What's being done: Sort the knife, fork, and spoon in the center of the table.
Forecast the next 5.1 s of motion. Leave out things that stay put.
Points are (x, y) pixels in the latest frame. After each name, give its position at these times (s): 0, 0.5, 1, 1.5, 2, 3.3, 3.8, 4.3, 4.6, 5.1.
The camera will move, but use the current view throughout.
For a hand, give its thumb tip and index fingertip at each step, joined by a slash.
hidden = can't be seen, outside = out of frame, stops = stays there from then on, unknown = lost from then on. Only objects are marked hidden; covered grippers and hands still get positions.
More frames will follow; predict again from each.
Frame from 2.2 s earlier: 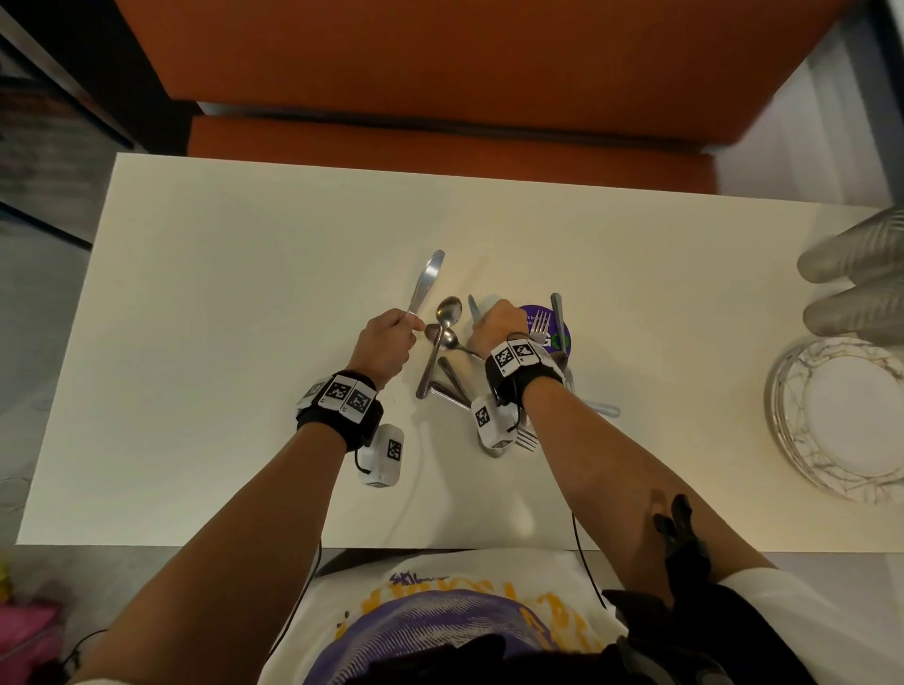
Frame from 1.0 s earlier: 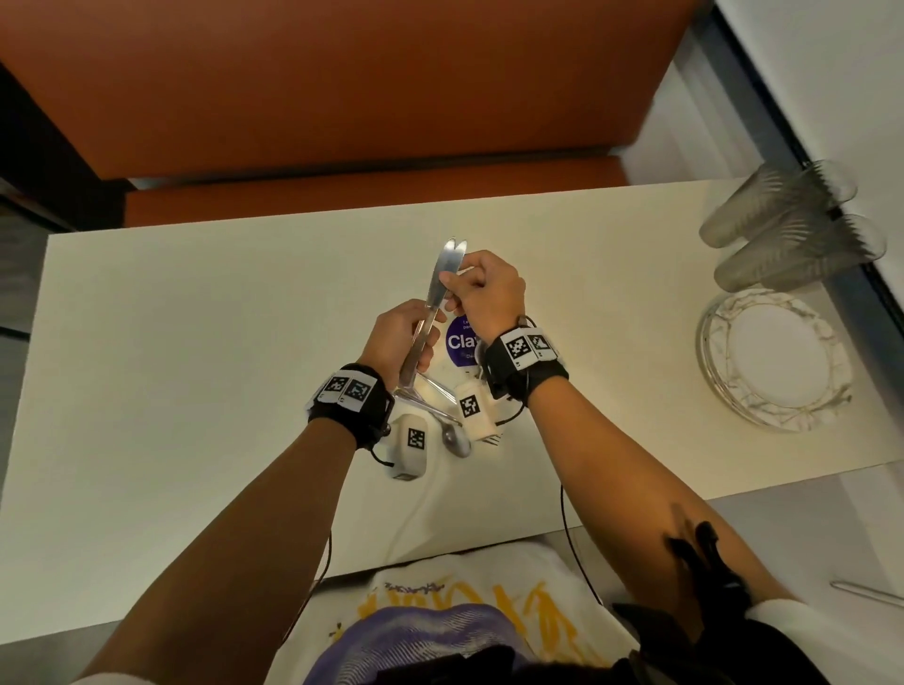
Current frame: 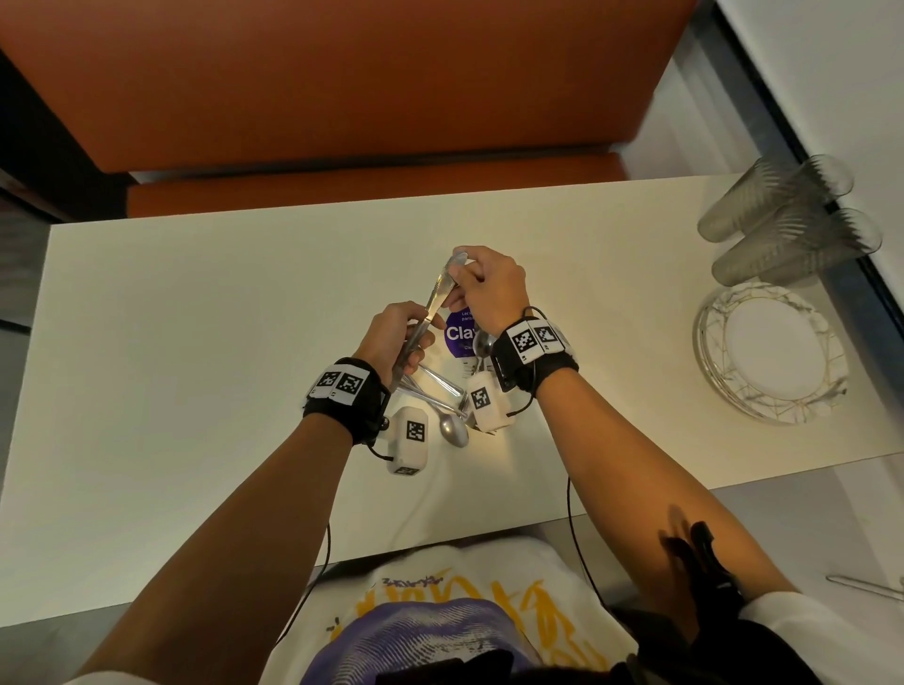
silver table knives: (428, 312) (436, 302) (482, 264) (467, 273) (477, 294) stops
silver spoon: (479, 360) (479, 360) (479, 360) (479, 360) (479, 360) (479, 360) (479, 360) (472, 352) (428, 309) (341, 356)
left hand: (427, 320)/(441, 329) (428, 311)/(437, 328) (443, 286)/(447, 276) (423, 284)/(427, 277) (431, 299)/(433, 291) (436, 301)/(439, 297) (438, 304)/(444, 297) (436, 327)/(444, 320) (421, 312)/(431, 308) (338, 361)/(349, 360)
right hand: (459, 263)/(458, 253) (468, 259)/(462, 248) (536, 243)/(530, 238) (494, 279)/(509, 265) (516, 305)/(520, 295) (521, 297)/(521, 292) (498, 303)/(497, 302) (492, 307)/(487, 308) (455, 269)/(452, 267) (422, 384)/(422, 379)

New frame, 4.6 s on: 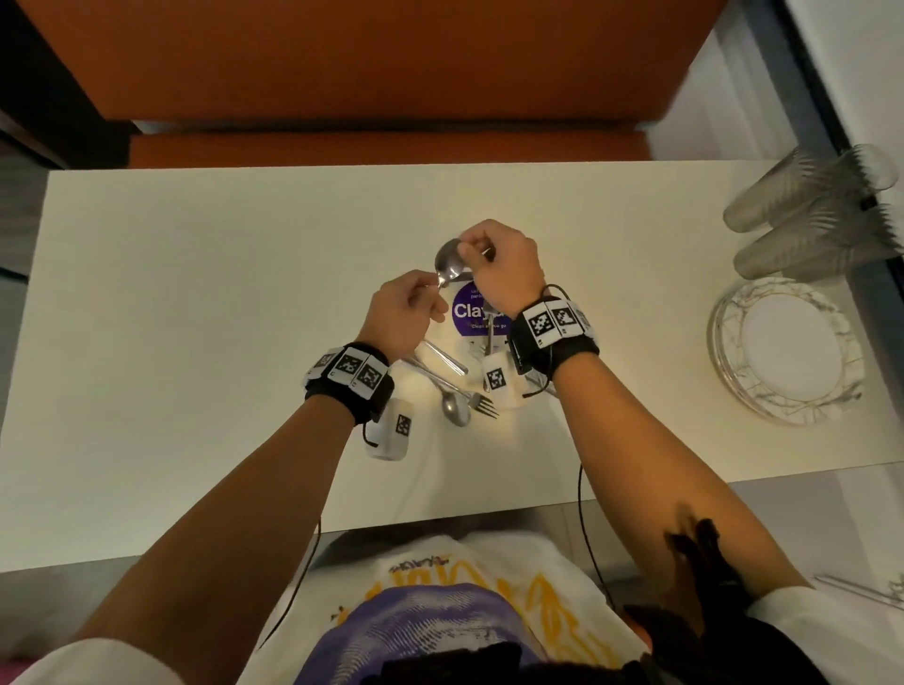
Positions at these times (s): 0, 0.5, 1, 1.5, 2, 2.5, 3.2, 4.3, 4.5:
silver spoon: (436, 284) (344, 327) (345, 340) (329, 336) (349, 309) (367, 304) (377, 304) (347, 268) (374, 268)
silver spoon: hidden (394, 328) (394, 328) (396, 312) (377, 310) (374, 302) hidden hidden hidden
silver spoon: (442, 356) (442, 356) (442, 356) (442, 356) (442, 356) (442, 356) (442, 356) (391, 255) (382, 272)
left hand: (428, 287)/(439, 283) (340, 332)/(352, 332) (342, 345)/(354, 340) (324, 351)/(334, 336) (350, 323)/(353, 308) (362, 313)/(370, 302) (370, 313)/(391, 325) (341, 279)/(360, 286) (375, 282)/(389, 290)
right hand: (467, 244)/(464, 241) (425, 361)/(425, 356) (413, 341)/(420, 340) (390, 334)/(409, 322) (381, 318)/(380, 316) (390, 299)/(402, 292) (403, 272)/(400, 271) (408, 223)/(411, 219) (397, 245)/(404, 239)

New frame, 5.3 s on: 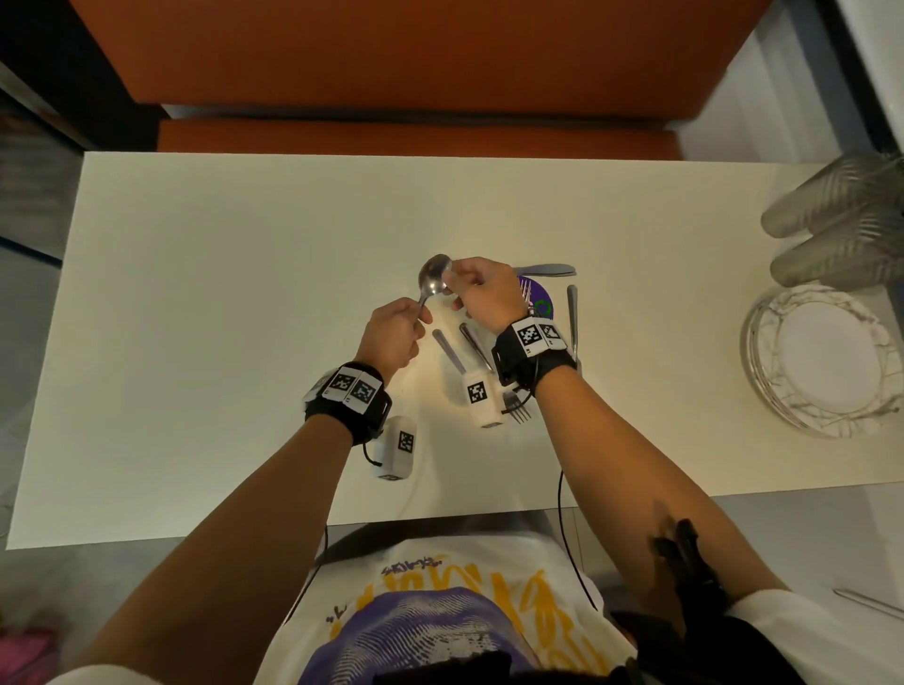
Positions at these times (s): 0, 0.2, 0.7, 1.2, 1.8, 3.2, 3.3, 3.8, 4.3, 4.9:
silver spoon: (422, 299) (411, 315) (404, 328) (401, 316) (387, 280) (465, 302) (470, 297) (477, 273) (490, 283) (518, 290)
silver spoon: (482, 359) (482, 359) (477, 369) (467, 321) (451, 351) hidden hidden hidden hidden hidden
silver fork: (523, 324) (523, 324) (523, 324) (523, 324) (523, 324) (523, 324) (523, 324) (523, 324) (532, 340) (532, 355)
left hand: (411, 316)/(428, 323) (401, 329)/(419, 336) (415, 332)/(413, 348) (435, 336)/(413, 334) (425, 296)/(404, 294) (456, 302)/(467, 327) (463, 297)/(474, 320) (469, 278)/(482, 294) (481, 284)/(487, 302) (519, 292)/(515, 303)
right hand: (449, 275)/(449, 271) (459, 332)/(454, 330) (455, 365)/(462, 358) (472, 303)/(478, 295) (439, 308)/(444, 301) (492, 270)/(490, 268) (498, 263)/(498, 261) (524, 274)/(524, 274) (537, 319)/(542, 305) (550, 274)/(548, 274)

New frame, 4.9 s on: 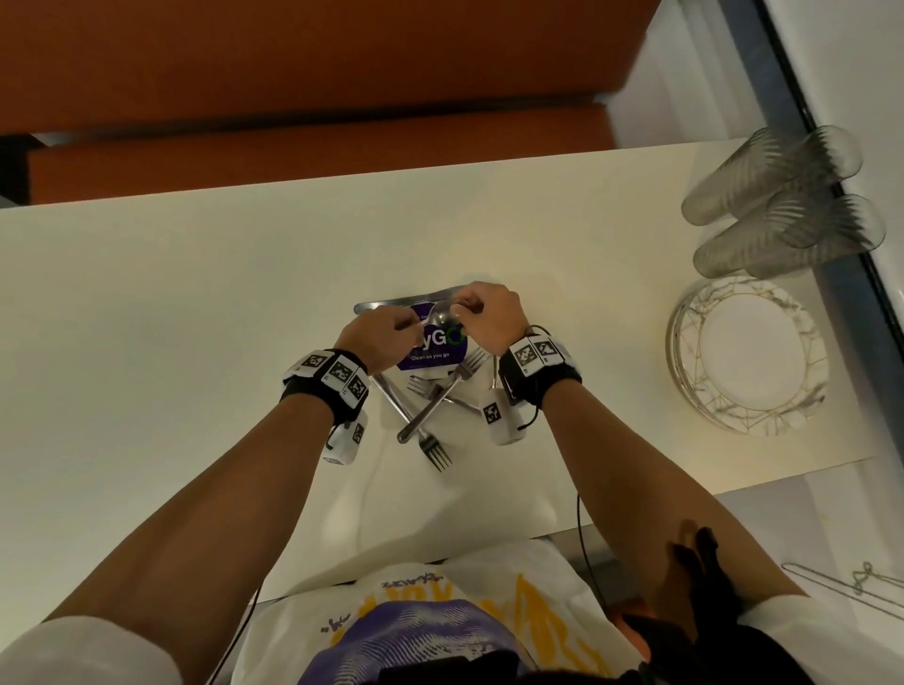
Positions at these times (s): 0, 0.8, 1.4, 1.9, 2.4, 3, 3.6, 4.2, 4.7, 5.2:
silver spoon: (422, 323) (425, 320) (426, 326) (420, 345) stops
silver fork: (442, 395) (442, 395) (442, 395) (441, 394) (413, 328) (392, 353) (400, 337) (404, 342) (403, 351) (382, 361)
silver fork: (496, 374) (496, 374) (496, 374) (496, 374) (496, 374) (492, 378) (499, 380) (415, 368) hidden hidden
left hand: (422, 327)/(419, 339) (407, 325)/(411, 316) (411, 341)/(414, 329) (424, 348)/(426, 340) (414, 331)/(428, 347) (394, 357)/(408, 364) (400, 345)/(419, 347) (400, 348)/(424, 358) (394, 346)/(423, 364) (376, 369)/(384, 386)
right hand: (453, 303)/(453, 301) (471, 311)/(466, 314) (494, 329)/(492, 323) (475, 351)/(484, 350) (459, 295)/(465, 297) (492, 390)/(490, 371) (493, 354)/(503, 353) (430, 316)/(444, 313) (422, 317)/(434, 311) (439, 354)/(438, 352)

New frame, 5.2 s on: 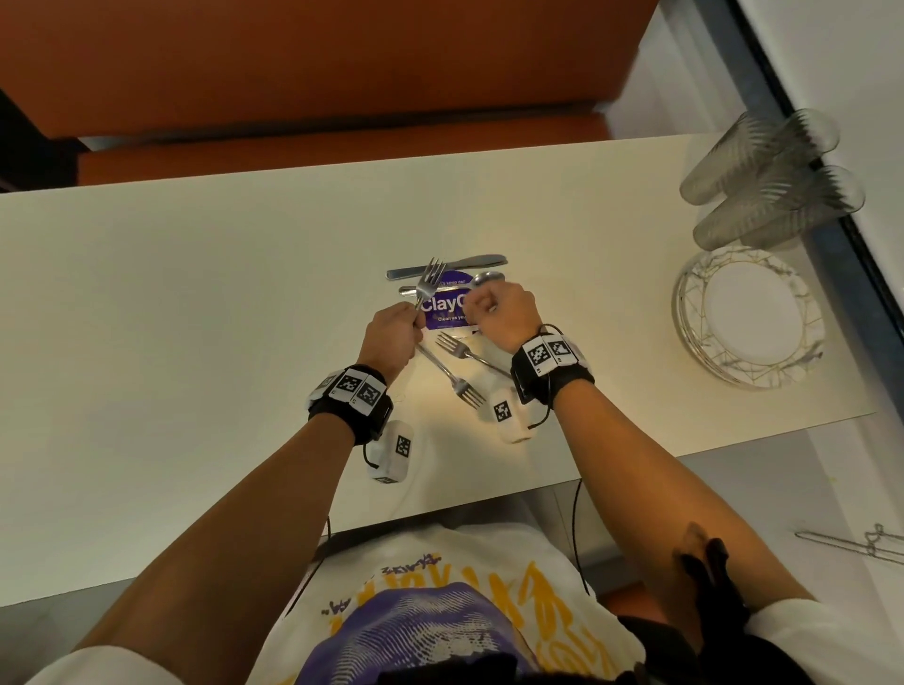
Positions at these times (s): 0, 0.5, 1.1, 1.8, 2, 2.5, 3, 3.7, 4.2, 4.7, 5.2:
silver fork: (418, 305) (396, 309) (404, 299) (400, 305) (396, 299) (403, 320) (413, 292) (498, 289) (490, 284) (463, 311) (460, 312)
silver fork: (483, 362) (483, 341) (422, 300) hidden hidden hidden hidden hidden hidden hidden hidden
silver fork: (449, 374) (449, 374) (449, 374) (449, 374) (449, 374) (447, 373) (453, 340) hidden hidden hidden hidden
left hand: (411, 317)/(420, 329) (392, 316)/(408, 329) (404, 309)/(421, 320) (399, 303)/(416, 318) (391, 308)/(400, 320) (401, 331)/(413, 340) (409, 301)/(423, 315) (497, 275)/(514, 287) (482, 298)/(481, 293) (444, 312)/(446, 308) (442, 321)/(441, 312)
right hand: (468, 304)/(466, 304) (473, 342)/(474, 332) (428, 279)/(428, 287) (405, 276)/(426, 274) (411, 276)/(424, 276) (450, 388)/(465, 373) (476, 326)/(471, 327) (507, 257)/(521, 230) (503, 265)/(514, 264) (494, 309)/(493, 310) (493, 302)/(498, 304)

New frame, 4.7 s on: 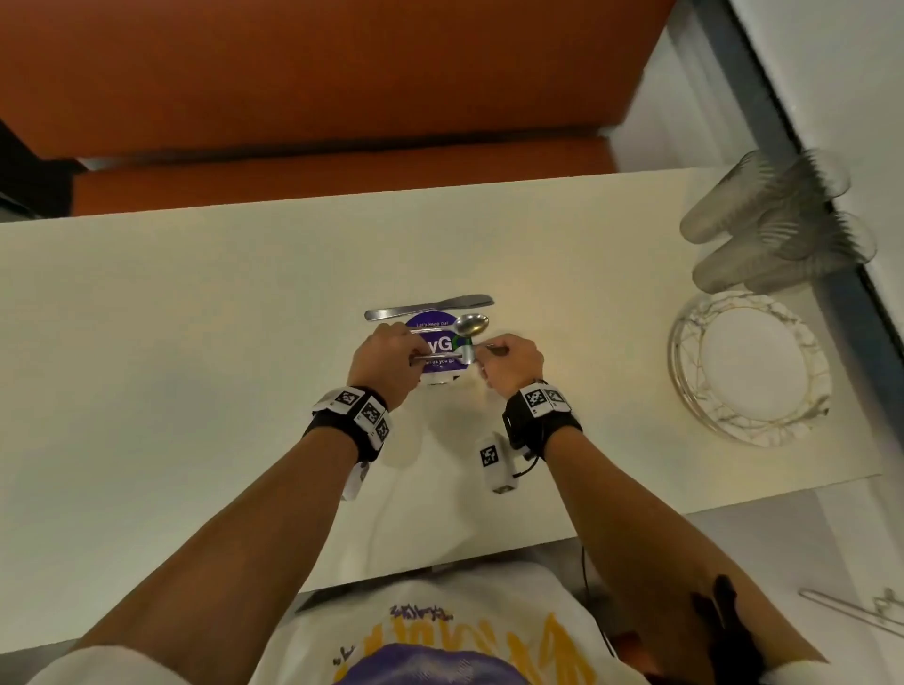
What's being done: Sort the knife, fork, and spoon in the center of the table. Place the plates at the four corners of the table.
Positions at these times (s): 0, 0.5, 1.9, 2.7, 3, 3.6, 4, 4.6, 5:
white gold-patterned plate: (753, 366) (753, 366) (751, 364) (589, 328) (485, 331) (519, 232) (562, 228) (555, 242) (556, 242)
stack of white patterned plates: hidden hidden (741, 371) (580, 335) (481, 336) (399, 278) (375, 256) (395, 256) (402, 261)
left hand: (423, 357)/(425, 353) (421, 365)/(421, 355) (698, 368)/(661, 355) (513, 290)/(498, 300) (399, 312)/(411, 308) (319, 276)/(316, 277) (291, 264)/(297, 265) (317, 254)/(320, 258) (323, 256)/(324, 259)
right hand: (477, 354)/(477, 353) (476, 346)/(481, 348) (791, 356)/(810, 338) (642, 303)/(661, 290) (549, 304)/(566, 284) (598, 202)/(588, 200) (627, 229)/(623, 227) (606, 260)/(622, 248) (604, 257)/(625, 240)

